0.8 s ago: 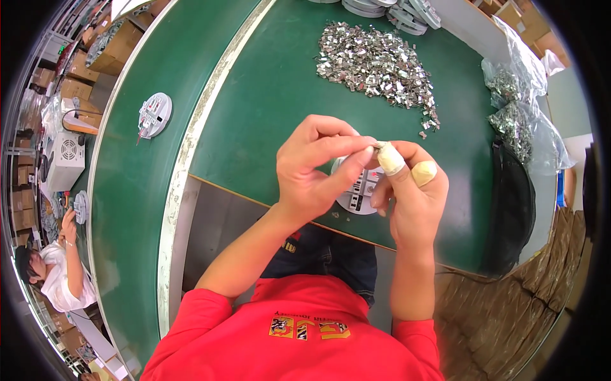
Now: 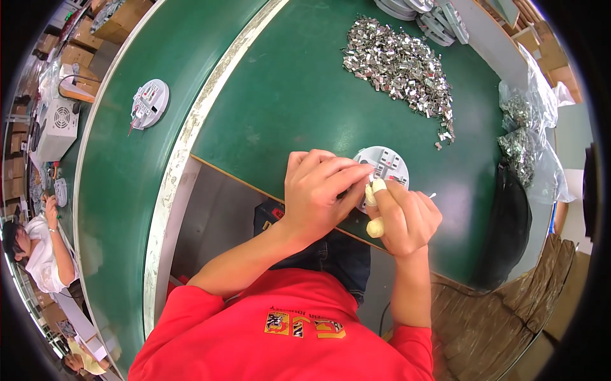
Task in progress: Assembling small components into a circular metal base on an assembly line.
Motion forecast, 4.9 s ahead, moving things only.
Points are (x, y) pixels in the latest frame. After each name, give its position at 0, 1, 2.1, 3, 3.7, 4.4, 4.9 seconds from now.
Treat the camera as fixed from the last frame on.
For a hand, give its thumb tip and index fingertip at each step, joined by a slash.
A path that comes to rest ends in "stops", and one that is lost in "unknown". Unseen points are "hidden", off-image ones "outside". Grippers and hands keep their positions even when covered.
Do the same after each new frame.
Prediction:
round grey socket base: (381, 176) (381, 176) (381, 176) (381, 176) (381, 176) (352, 187) (82, 172)
left hand: (356, 179)/(366, 167) (351, 190)/(350, 182) (335, 199)/(337, 192) (343, 197)/(341, 187) (313, 200)/(310, 193) (303, 209)/(302, 192) (77, 192)/(73, 190)
right hand: (372, 191)/(381, 186) (370, 200)/(376, 192) (356, 206)/(355, 196) (437, 245)/(390, 236) (351, 237)/(327, 222) (374, 217)/(337, 205) (464, 164)/(469, 146)

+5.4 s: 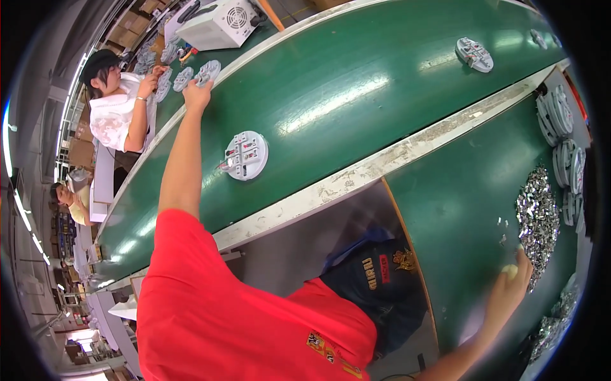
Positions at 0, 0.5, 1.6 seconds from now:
round grey socket base: (207, 73) (250, 82) (250, 82)
round grey socket base: (246, 155) (279, 157) (485, 319)
left hand: (211, 82)/(197, 81) (289, 180)/(270, 132) (468, 310)/(471, 299)
right hand: (505, 273)/(519, 246) (529, 283)/(540, 270) (482, 327)/(496, 314)

